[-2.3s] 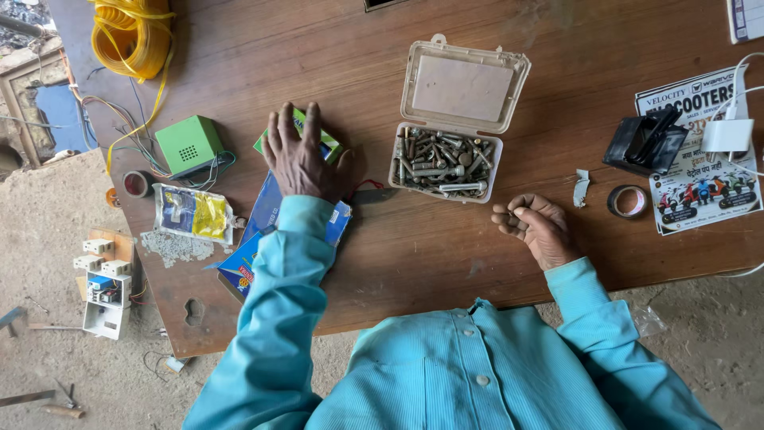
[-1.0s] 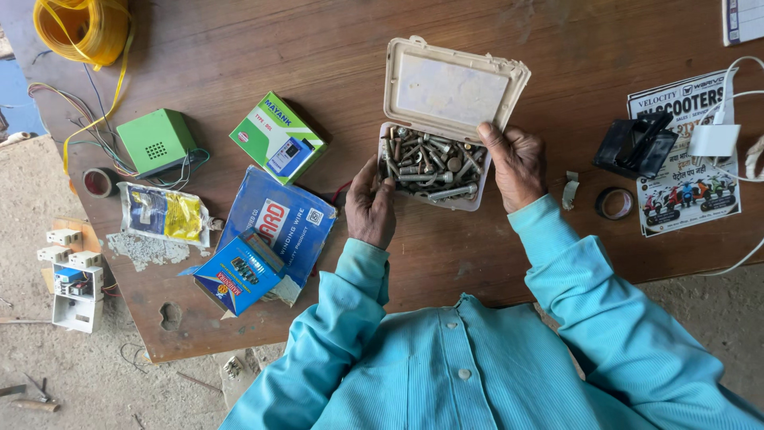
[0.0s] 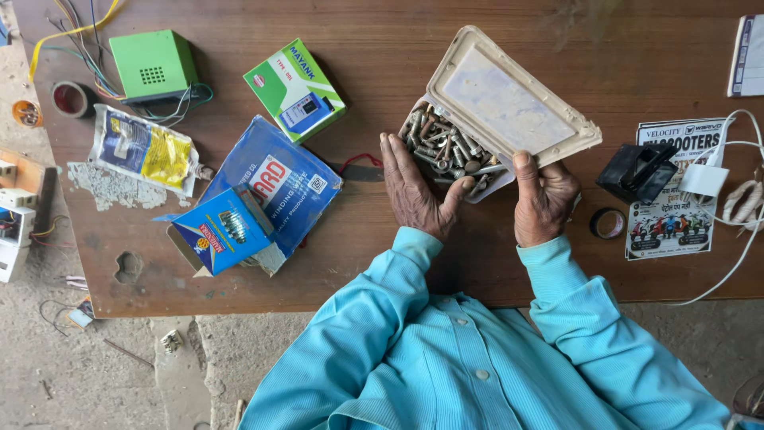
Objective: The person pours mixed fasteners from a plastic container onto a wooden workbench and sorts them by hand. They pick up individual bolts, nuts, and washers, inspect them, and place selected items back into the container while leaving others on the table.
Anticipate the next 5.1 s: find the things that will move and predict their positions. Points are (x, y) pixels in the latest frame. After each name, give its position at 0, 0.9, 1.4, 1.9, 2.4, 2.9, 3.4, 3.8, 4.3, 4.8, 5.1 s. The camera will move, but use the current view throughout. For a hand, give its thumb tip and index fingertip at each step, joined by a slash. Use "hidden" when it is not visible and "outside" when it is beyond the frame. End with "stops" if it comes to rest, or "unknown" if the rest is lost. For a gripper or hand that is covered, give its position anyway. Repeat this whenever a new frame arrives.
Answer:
clear plastic hinged container: (483, 122) (452, 159) (405, 216) (411, 213) (439, 180) (445, 173) (476, 139) (499, 104) (488, 116) (477, 127) (476, 124)
pile of mixed bolts and nuts: (449, 149) (427, 164) hidden hidden hidden (434, 169) stops
left hand: (472, 180)/(391, 137) (457, 175)/(386, 144) (412, 194)/(447, 184) (413, 194)/(450, 185) (459, 202)/(405, 167) (447, 203)/(382, 169) (458, 206)/(386, 168) (465, 215)/(392, 166) (461, 213)/(395, 162) (478, 188)/(461, 135) (466, 196)/(464, 176)
right hand: (523, 156)/(516, 143) (470, 186)/(471, 154) (457, 231)/(431, 209) (458, 219)/(436, 200) (476, 194)/(474, 165) (476, 190)/(487, 157) (502, 159)/(513, 150) (521, 130)/(551, 100) (509, 139)/(517, 116) (498, 150)/(519, 145) (506, 142)/(520, 135)

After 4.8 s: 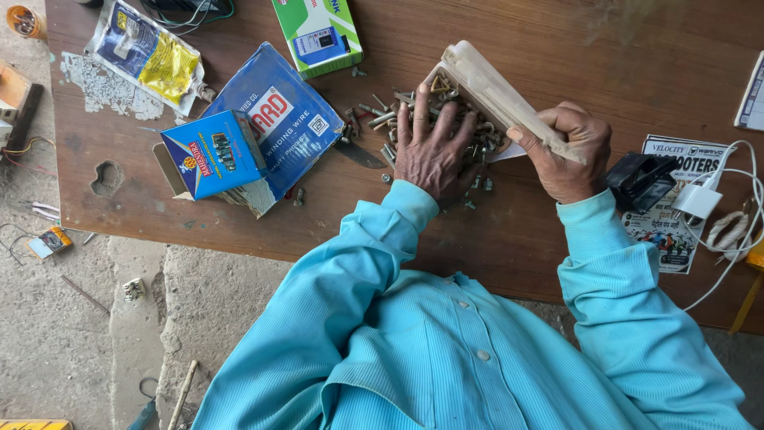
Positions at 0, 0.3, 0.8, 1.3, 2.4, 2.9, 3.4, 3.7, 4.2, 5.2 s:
clear plastic hinged container: (492, 102) (492, 100) (505, 96) (476, 147) (499, 147) (599, 107) (588, 93) (582, 90) (607, 84) (607, 84)
green Mayank carton: (318, 32) (318, 32) (318, 32) (318, 32) (318, 32) (318, 32) (318, 32) (318, 32) (318, 32) outside
pile of mixed bolts and nuts: (439, 134) (437, 139) (431, 140) (436, 150) stops
silver hex bolt: hidden hidden hidden hidden (387, 263) (391, 257) (427, 242) stops
left hand: (478, 170)/(472, 113) (465, 176)/(467, 156) (461, 189)/(456, 156) (445, 195)/(449, 160) (392, 208)/(389, 167) (386, 266)/(378, 234) (370, 224)/(362, 202) (311, 221)/(299, 195) (341, 163)/(344, 136) (323, 31)/outside
right hand: (508, 129)/(528, 129) (516, 124)/(531, 121) (530, 119)/(545, 122) (501, 166)/(520, 154) (530, 170)/(552, 163) (629, 136)/(629, 131) (613, 114)/(613, 118) (618, 118)/(621, 125) (624, 171)/(626, 170) (532, 224)/(520, 241)

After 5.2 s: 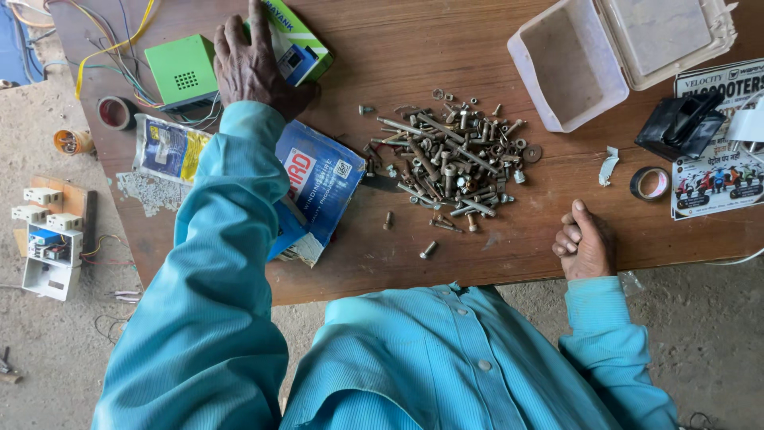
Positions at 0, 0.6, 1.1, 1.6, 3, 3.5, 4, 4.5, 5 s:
rusty nut: hidden hidden hidden (503, 208) (484, 246) (487, 248) (487, 239) stops
left hand: (314, 87)/outside (451, 100)/(459, 94) (454, 88)/(451, 85) (487, 205)/(493, 200) (479, 240)/(481, 242) (482, 246)/(492, 247) (479, 238)/(482, 237) (473, 233)/(479, 230) (478, 240)/(482, 237)
right hand: (581, 203)/(572, 222) (561, 225)/(558, 202) (547, 216)/(529, 210) (525, 222)/(517, 215) (489, 249)/(494, 245) (496, 249)/(494, 241) (516, 236)/(491, 236) (513, 234)/(491, 230) (490, 246)/(487, 236)

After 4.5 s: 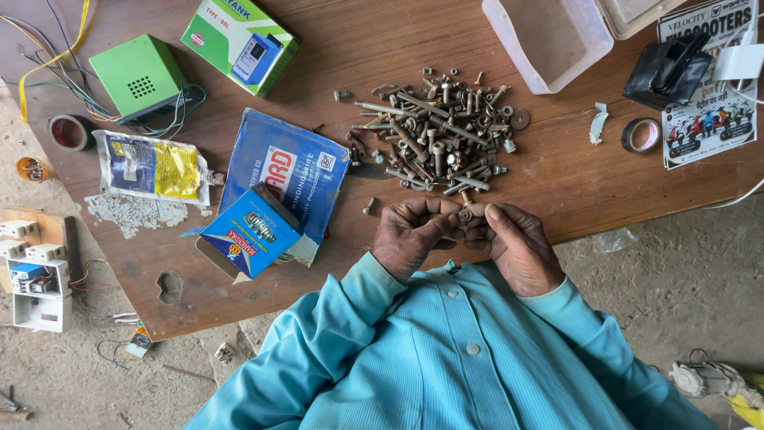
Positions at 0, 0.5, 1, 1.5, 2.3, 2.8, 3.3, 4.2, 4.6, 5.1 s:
pile of mixed bolts and nuts: (438, 131) (438, 131) (438, 131) (474, 117) (458, 123) (439, 112) (445, 117) (449, 105) stops
rusty nut: (466, 216) (466, 217) (500, 201) (534, 178) (526, 166) (533, 161) (532, 160) hidden hidden hidden
left hand: (453, 216)/(460, 212) (460, 222)/(465, 218) (448, 170)/(449, 161) (451, 144)/(450, 122) (409, 150)/(407, 129) (496, 155)/(499, 110) (453, 181)/(462, 156) (488, 159)/(486, 126) (488, 164)/(490, 129) (504, 160)/(508, 135)
right hand: (496, 211)/(473, 209) (474, 226)/(471, 215) (516, 203)/(510, 197) (547, 180)/(541, 175) (535, 166)/(528, 161) (543, 160)/(536, 157) stops

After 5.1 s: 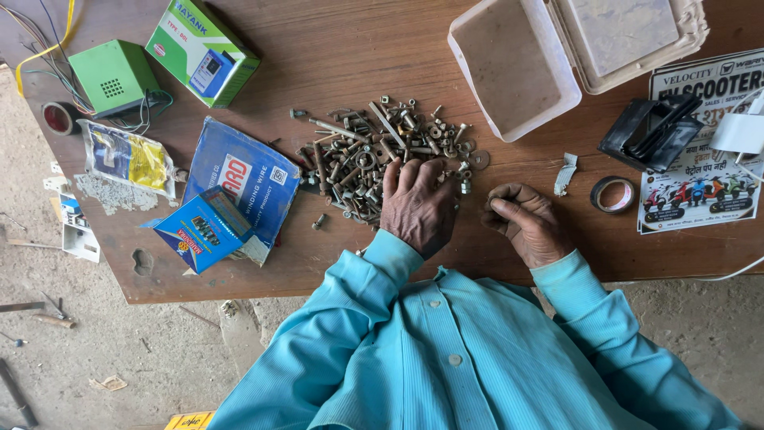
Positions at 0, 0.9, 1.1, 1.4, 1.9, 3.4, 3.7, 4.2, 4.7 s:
rusty nut: hidden (519, 187) (523, 181) (526, 177) (529, 175) (513, 166) (513, 166) (502, 168) (500, 173)
left hand: (452, 201)/(458, 175) (460, 183)/(459, 183) (458, 181)/(460, 183) (457, 185)/(458, 171) (456, 184)/(456, 166) (486, 212)/(491, 187) (475, 224)/(484, 207) stops
right hand: (500, 203)/(497, 197) (528, 189)/(520, 181) (531, 186)/(522, 178) (533, 181)/(523, 174) (535, 178)/(526, 173) (523, 172)/(501, 166) (525, 167)/(512, 156) (512, 173)/(497, 162) (512, 177)/(498, 168)

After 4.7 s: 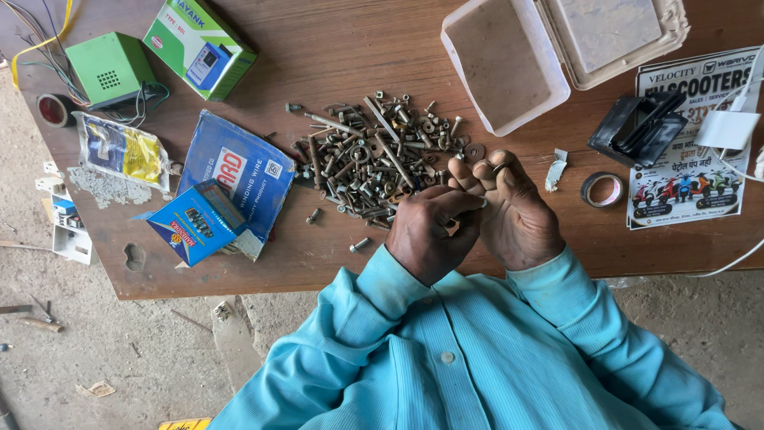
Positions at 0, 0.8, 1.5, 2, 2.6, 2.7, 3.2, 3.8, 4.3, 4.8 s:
rusty nut: (499, 168) (505, 160) (488, 182) (484, 182) (456, 209) (450, 212) (469, 187) (476, 164) stops
small silver nut: (483, 203) (479, 203) hidden hidden hidden hidden hidden hidden hidden (392, 246)
left hand: (473, 220)/(481, 203) (469, 224)/(476, 212) (469, 225)/(474, 204) (467, 244)/(471, 223) (446, 265)/(453, 252) (439, 265)/(448, 255) (393, 256)/(394, 260) (360, 246)/(362, 247) (348, 239)/(351, 240) (381, 248)/(386, 244)
right hand: (511, 173)/(496, 163) (515, 164)/(502, 153) (497, 187)/(482, 175) (498, 185)/(484, 174) (470, 212)/(458, 203) (464, 214)/(452, 205) (475, 186)/(479, 178) (477, 169)/(484, 151) (481, 177)/(505, 144) (404, 247)/(399, 229)

